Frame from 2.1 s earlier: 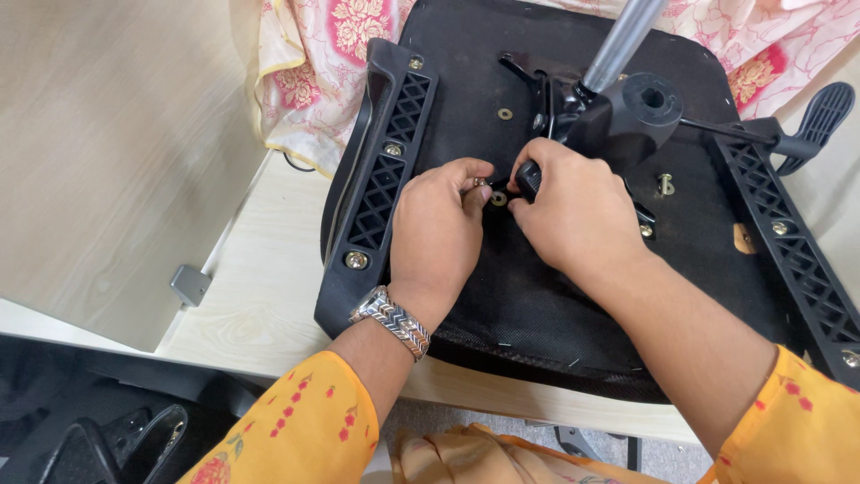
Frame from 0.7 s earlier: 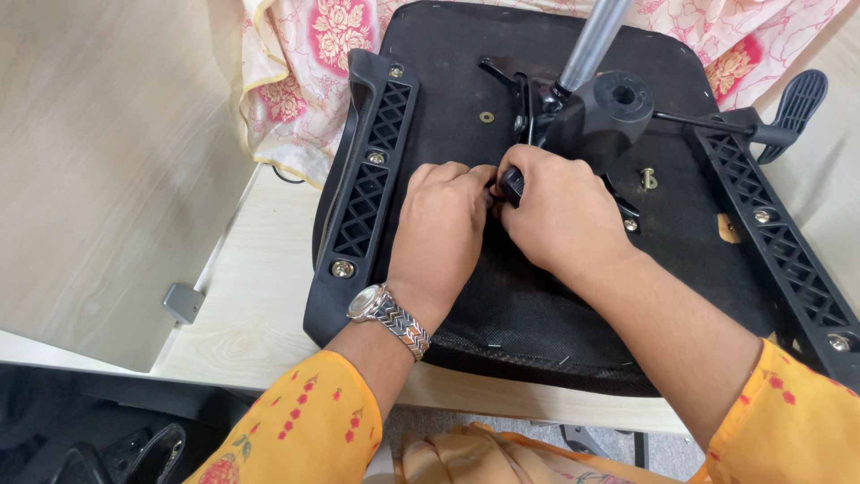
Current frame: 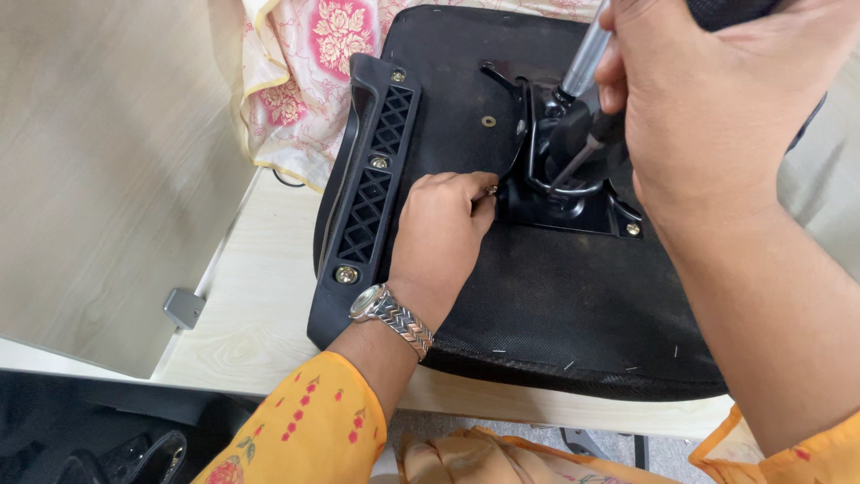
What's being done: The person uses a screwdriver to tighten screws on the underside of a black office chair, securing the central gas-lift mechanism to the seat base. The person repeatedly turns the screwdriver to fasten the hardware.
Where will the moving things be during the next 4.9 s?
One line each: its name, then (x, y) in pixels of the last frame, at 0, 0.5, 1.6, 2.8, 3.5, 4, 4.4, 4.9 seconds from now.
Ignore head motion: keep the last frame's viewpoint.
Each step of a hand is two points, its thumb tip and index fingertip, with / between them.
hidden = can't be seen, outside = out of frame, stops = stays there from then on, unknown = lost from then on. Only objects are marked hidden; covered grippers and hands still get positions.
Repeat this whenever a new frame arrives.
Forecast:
black-handled screwdriver: (632, 97) (584, 87) (571, 15) (638, 16) outside (660, 19) (675, 27) (635, 25)
left hand: (490, 195)/(493, 181) (493, 198)/(490, 190) (499, 192)/(491, 186) (502, 199)/(497, 188) (504, 188)/(496, 177) (510, 196)/(497, 184) stops
right hand: outside/(649, 0) outside (520, 1)/outside (564, 21)/outside (617, 30)/outside (605, 54)/outside (610, 50)/outside (626, 74)/outside

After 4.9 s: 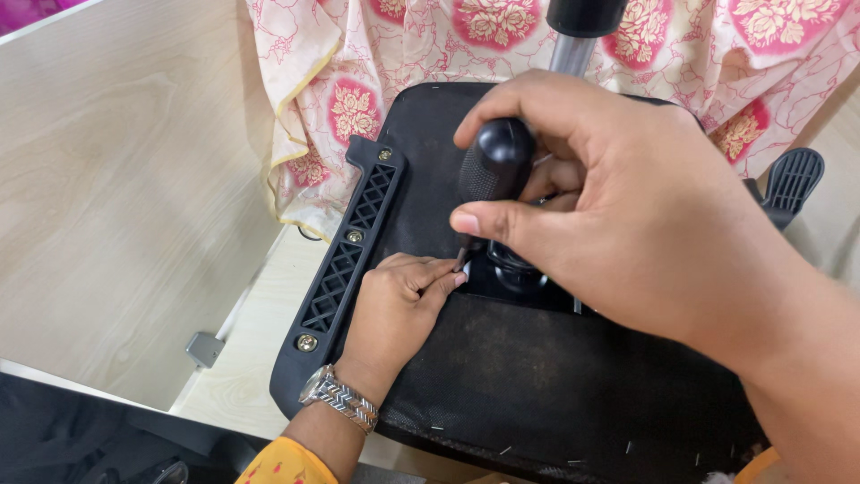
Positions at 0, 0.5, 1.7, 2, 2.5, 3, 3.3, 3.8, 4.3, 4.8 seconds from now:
black-handled screwdriver: (488, 181) (512, 185) (503, 181) (493, 191) (516, 184) (490, 191) (494, 184) (510, 187) (508, 179) (507, 197)
right hand: (481, 223)/(479, 150) (472, 198)/(497, 144) (461, 207)/(489, 145) (472, 236)/(469, 188) (472, 198)/(500, 156) (441, 205)/(465, 167) (468, 219)/(469, 174) (484, 197)/(526, 158) (467, 196)/(479, 177) (475, 238)/(494, 192)

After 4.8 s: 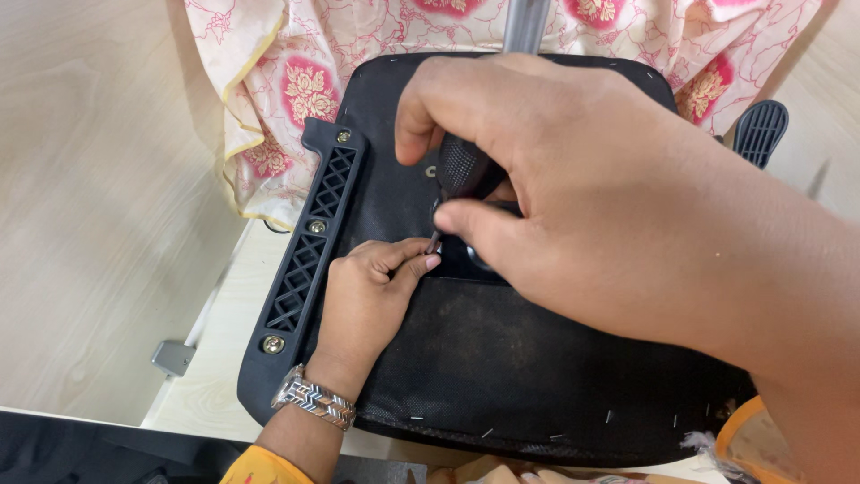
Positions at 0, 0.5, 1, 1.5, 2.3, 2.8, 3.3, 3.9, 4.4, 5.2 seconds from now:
black-handled screwdriver: (464, 171) (471, 155) (465, 158) (465, 161) (457, 163) (471, 146) (468, 146) (481, 148) (479, 139) (481, 136)
small metal screw: (431, 251) (427, 252) (415, 260) (421, 255) (420, 250) (425, 250) (423, 252) (426, 251) (426, 253) (417, 257)
right hand: (433, 217)/(450, 166) (429, 196)/(442, 127) (431, 202)/(446, 128) (430, 191)/(442, 132) (434, 211)/(416, 153) (439, 174)/(448, 117) (452, 188)/(433, 148) (431, 178)/(444, 127) (440, 153)/(457, 116) (437, 150)/(468, 108)

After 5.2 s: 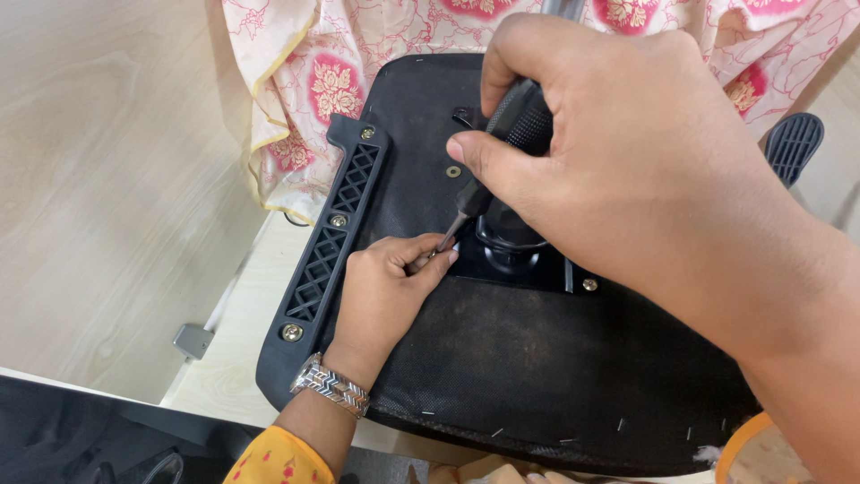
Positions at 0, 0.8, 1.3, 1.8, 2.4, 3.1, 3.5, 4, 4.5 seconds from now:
black-handled screwdriver: (511, 136) (491, 152) (486, 150) (443, 176) (449, 186) (480, 171) (506, 139) (513, 129) (534, 132)
right hand: (467, 147)/(499, 108) (445, 185)/(457, 118) (437, 175)/(471, 116) (420, 226)/(412, 166) (421, 231)/(411, 174) (428, 190)/(457, 143) (458, 153)/(492, 100) (505, 150)/(504, 83) (492, 151)/(524, 85)

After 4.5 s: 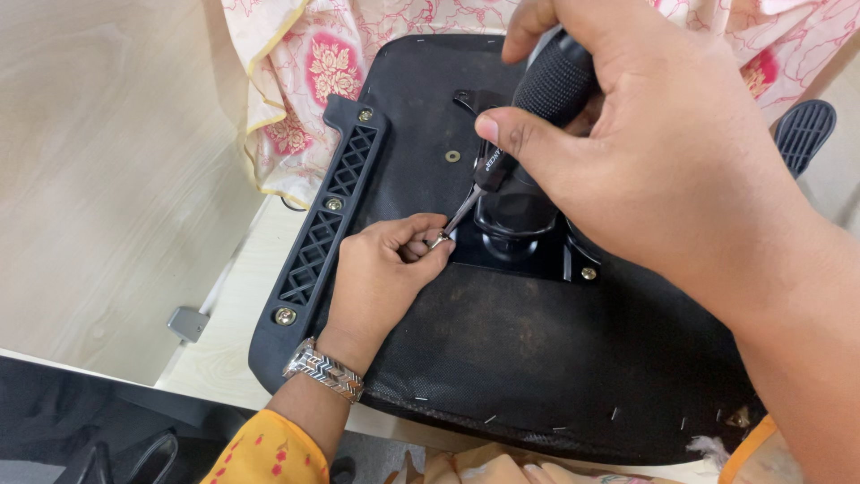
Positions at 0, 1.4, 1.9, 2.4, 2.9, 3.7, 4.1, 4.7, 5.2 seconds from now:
black-handled screwdriver: (536, 108) (513, 126) (457, 120) (472, 116) (458, 107) (489, 116) (498, 124) (506, 124) (512, 138)
right hand: (491, 127)/(526, 55) (460, 150)/(504, 86) (445, 172)/(436, 83) (445, 164)/(416, 40) (417, 147)/(421, 34) (445, 146)/(478, 71) (474, 162)/(446, 65) (475, 175)/(483, 85) (462, 167)/(496, 102)

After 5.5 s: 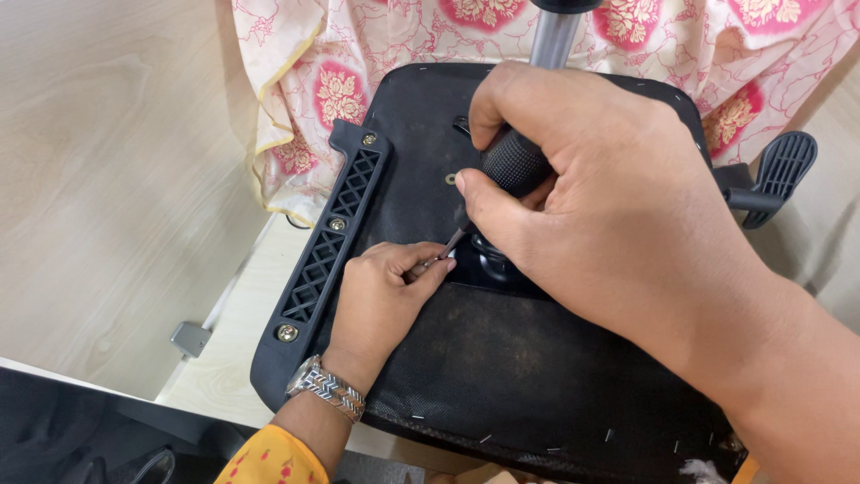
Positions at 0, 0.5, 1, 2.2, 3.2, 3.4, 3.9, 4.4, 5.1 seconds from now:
black-handled screwdriver: (507, 168) (496, 175) (510, 173) (507, 156) (508, 174) (519, 173) (537, 161) (535, 170) (535, 175)
right hand: (464, 186)/(486, 137) (457, 213)/(474, 157) (463, 206)/(476, 152) (462, 188)/(486, 139) (483, 216)/(491, 162) (496, 202)/(504, 152) (494, 170)/(532, 145) (510, 203)/(522, 157) (519, 194)/(535, 159)

